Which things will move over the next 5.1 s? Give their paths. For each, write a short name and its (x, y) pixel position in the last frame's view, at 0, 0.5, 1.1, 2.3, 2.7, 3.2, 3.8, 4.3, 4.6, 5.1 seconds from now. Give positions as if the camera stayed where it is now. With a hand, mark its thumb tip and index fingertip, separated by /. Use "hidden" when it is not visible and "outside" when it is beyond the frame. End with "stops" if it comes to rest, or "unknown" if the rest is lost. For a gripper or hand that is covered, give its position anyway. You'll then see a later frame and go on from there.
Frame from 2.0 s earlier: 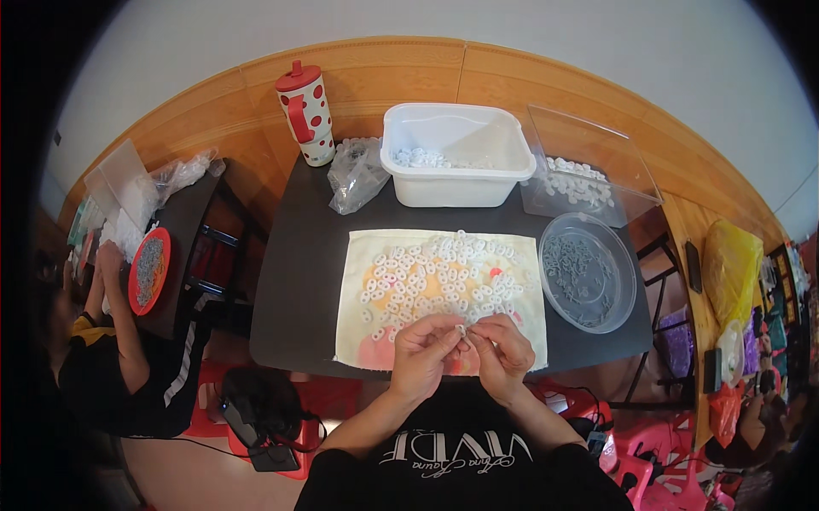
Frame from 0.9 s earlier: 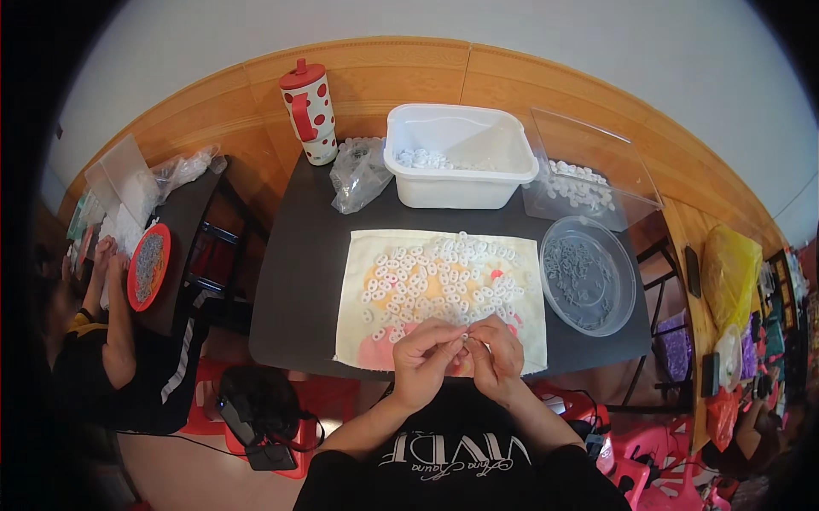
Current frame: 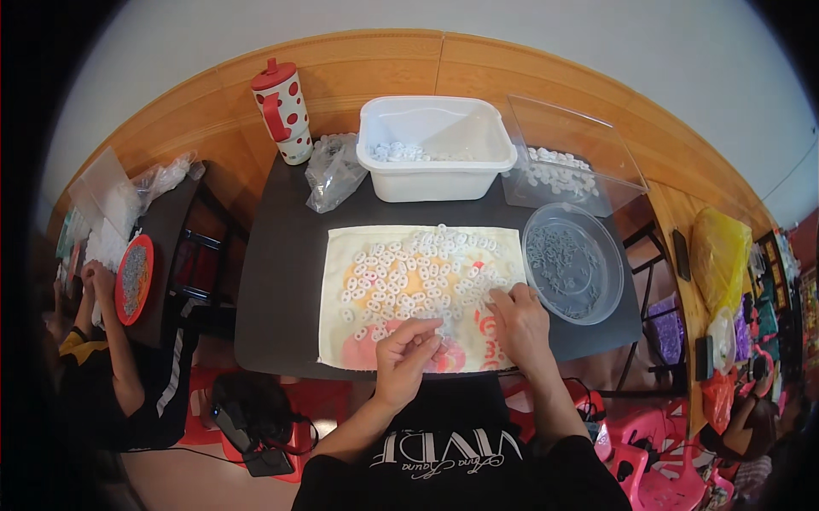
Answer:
small white oval plastic cap: hidden hidden (467, 326) (455, 333) (452, 333) (452, 339) hidden hidden hidden hidden
left hand: (437, 341)/(441, 324) (437, 339)/(442, 325) (447, 345)/(453, 332) (445, 345)/(448, 326) (446, 344)/(445, 322) (444, 346)/(448, 331) (434, 350)/(443, 341) (430, 359)/(439, 350) (434, 357)/(441, 345) (439, 351)/(445, 338)
right hand: (496, 307)/(496, 298) (503, 322)/(501, 310) (472, 330)/(470, 320) (463, 336)/(459, 327) (461, 339)/(455, 330) (462, 342)/(455, 336) (458, 353)/(450, 344) (462, 367)/(451, 351) (458, 360)/(448, 350) (583, 165)/(583, 167)

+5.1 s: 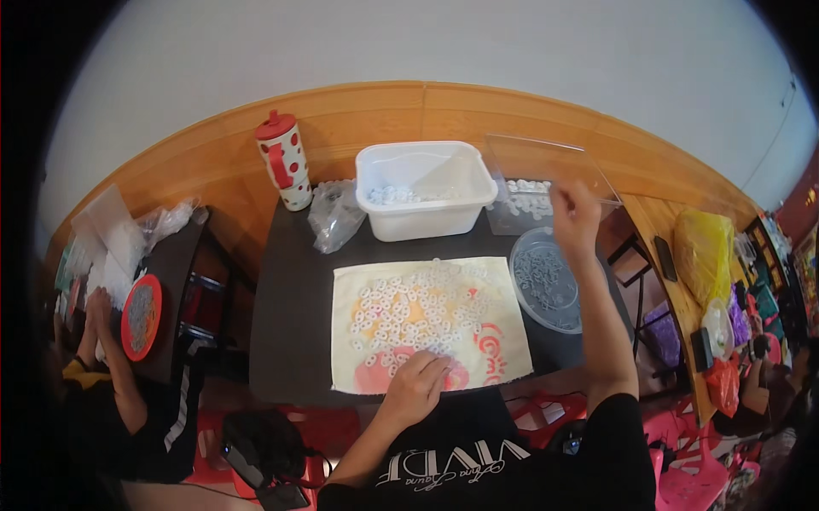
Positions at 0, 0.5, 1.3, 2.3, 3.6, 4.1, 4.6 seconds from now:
left hand: (444, 372)/(448, 359) (439, 365)/(447, 357) (444, 368)/(448, 358) (447, 379)/(452, 365) (424, 362)/(427, 352) (432, 365)/(434, 354) (437, 366)/(437, 354)
right hand: (555, 190)/(555, 192) (479, 342)/(472, 338) (442, 288)/(431, 270) (439, 298)/(426, 291) (582, 291)/(581, 283) (570, 287)/(566, 285) (556, 287)/(553, 284)

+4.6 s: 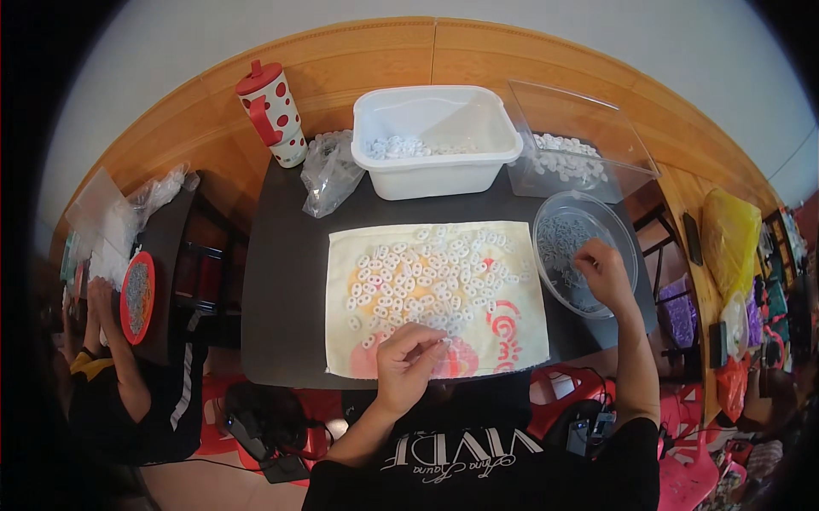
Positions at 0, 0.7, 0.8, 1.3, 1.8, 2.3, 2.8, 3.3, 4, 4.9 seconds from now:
left hand: (444, 348)/(445, 335) (449, 352)/(450, 328) (449, 352)/(450, 328) (449, 355)/(450, 330) (450, 352)/(449, 327) (448, 354)/(447, 333) (438, 352)/(439, 335) (439, 369)/(446, 355) (441, 362)/(443, 342) (442, 354)/(448, 340)
right hand: (583, 262)/(581, 258) (460, 340)/(459, 336) (462, 339)/(460, 336) (456, 347)/(460, 344) (464, 339)/(454, 328) (464, 343)/(449, 332) (485, 317)/(483, 305) (460, 316)/(463, 314) (462, 316)/(460, 308) (487, 332)/(487, 322)

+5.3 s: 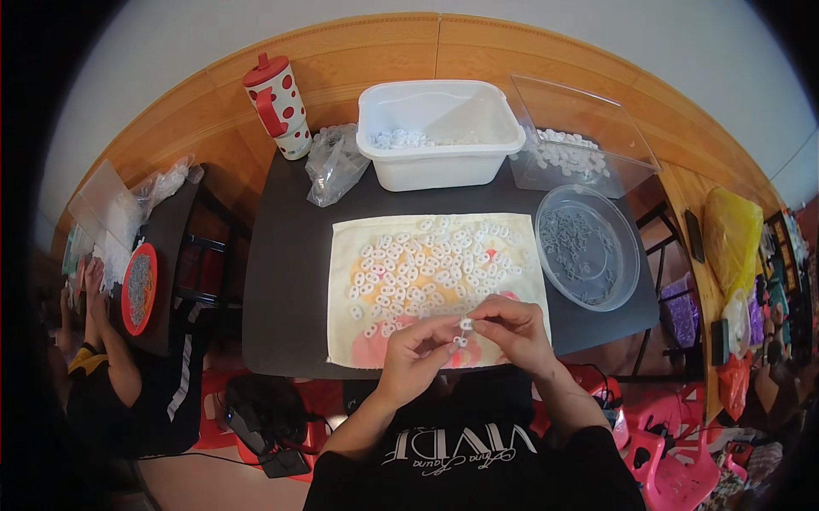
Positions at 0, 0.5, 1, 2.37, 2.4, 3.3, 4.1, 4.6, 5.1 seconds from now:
left hand: (454, 347)/(459, 317) (455, 348)/(459, 317) (453, 346)/(459, 325) (447, 351)/(456, 338) (447, 352)/(456, 339) (451, 351)/(458, 332) (453, 354)/(457, 345) (424, 341)/(423, 336) (384, 332)/(380, 326)
right hand: (475, 328)/(471, 319) (470, 330)/(466, 321) (470, 335)/(466, 329) (468, 346)/(464, 341) (468, 347)/(463, 342) (571, 221)/(571, 214) (483, 299)/(468, 292) (467, 290)/(461, 282) (420, 289)/(396, 280)

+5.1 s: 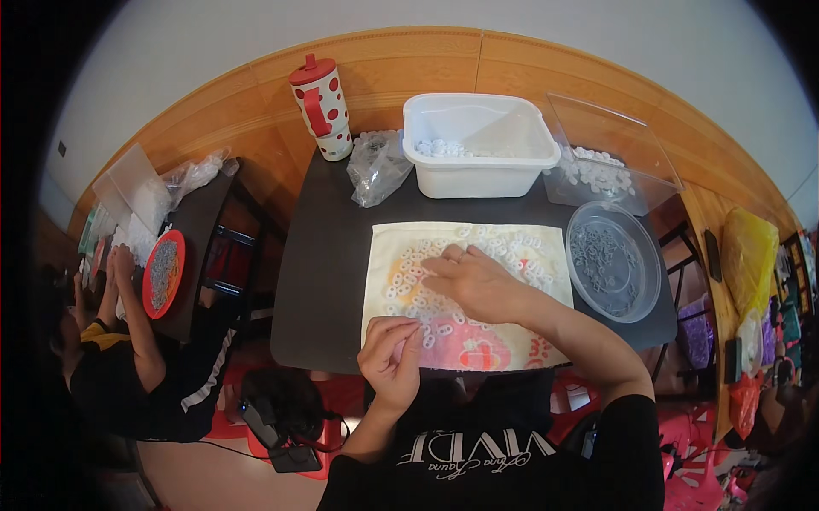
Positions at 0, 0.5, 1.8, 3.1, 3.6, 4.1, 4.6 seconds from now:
small white oval plastic cap: hidden hidden hidden hidden (523, 325) (518, 330) (505, 330)
left hand: (419, 332)/(416, 325) (401, 331)/(400, 324) (415, 329)/(416, 321) (479, 338)/(485, 330) (479, 356)/(491, 340) (482, 347)/(494, 335) (491, 345)/(496, 323)
right hand: (454, 293)/(432, 283) (475, 282)/(466, 278) (438, 315)/(437, 307) (537, 311)/(539, 304) (527, 333)/(524, 322) (523, 336)/(517, 325) (513, 332)/(506, 323)

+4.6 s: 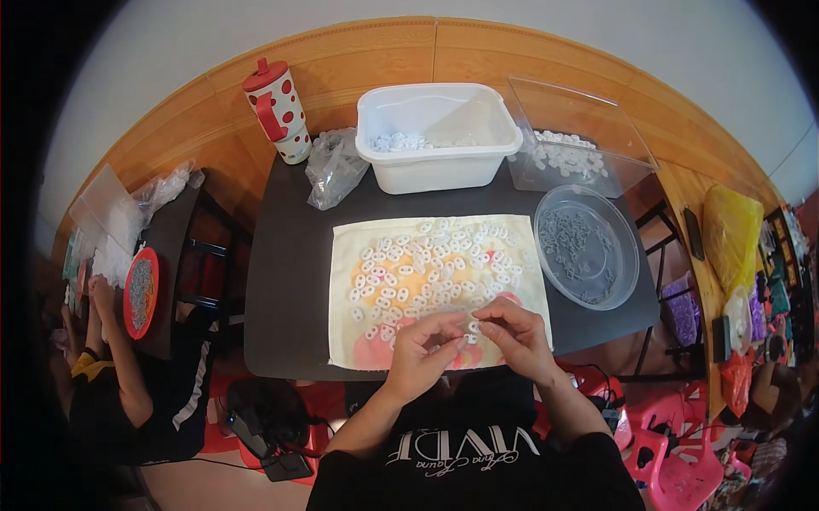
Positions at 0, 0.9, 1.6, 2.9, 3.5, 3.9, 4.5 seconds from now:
small white oval plastic cap: (475, 326) (469, 330) (467, 329) (469, 337) stops
left hand: (461, 342)/(464, 319) (462, 344)/(468, 320) (461, 344)/(466, 318) (462, 348)/(467, 330) (455, 346)/(463, 334) (457, 347)/(463, 336) (458, 345)/(466, 325)
right hand: (483, 327)/(474, 318) (477, 329)/(472, 327) (475, 328)/(470, 327) (473, 348)/(473, 336) (475, 347)/(472, 340) (478, 346)/(474, 342) (481, 343)/(478, 339)

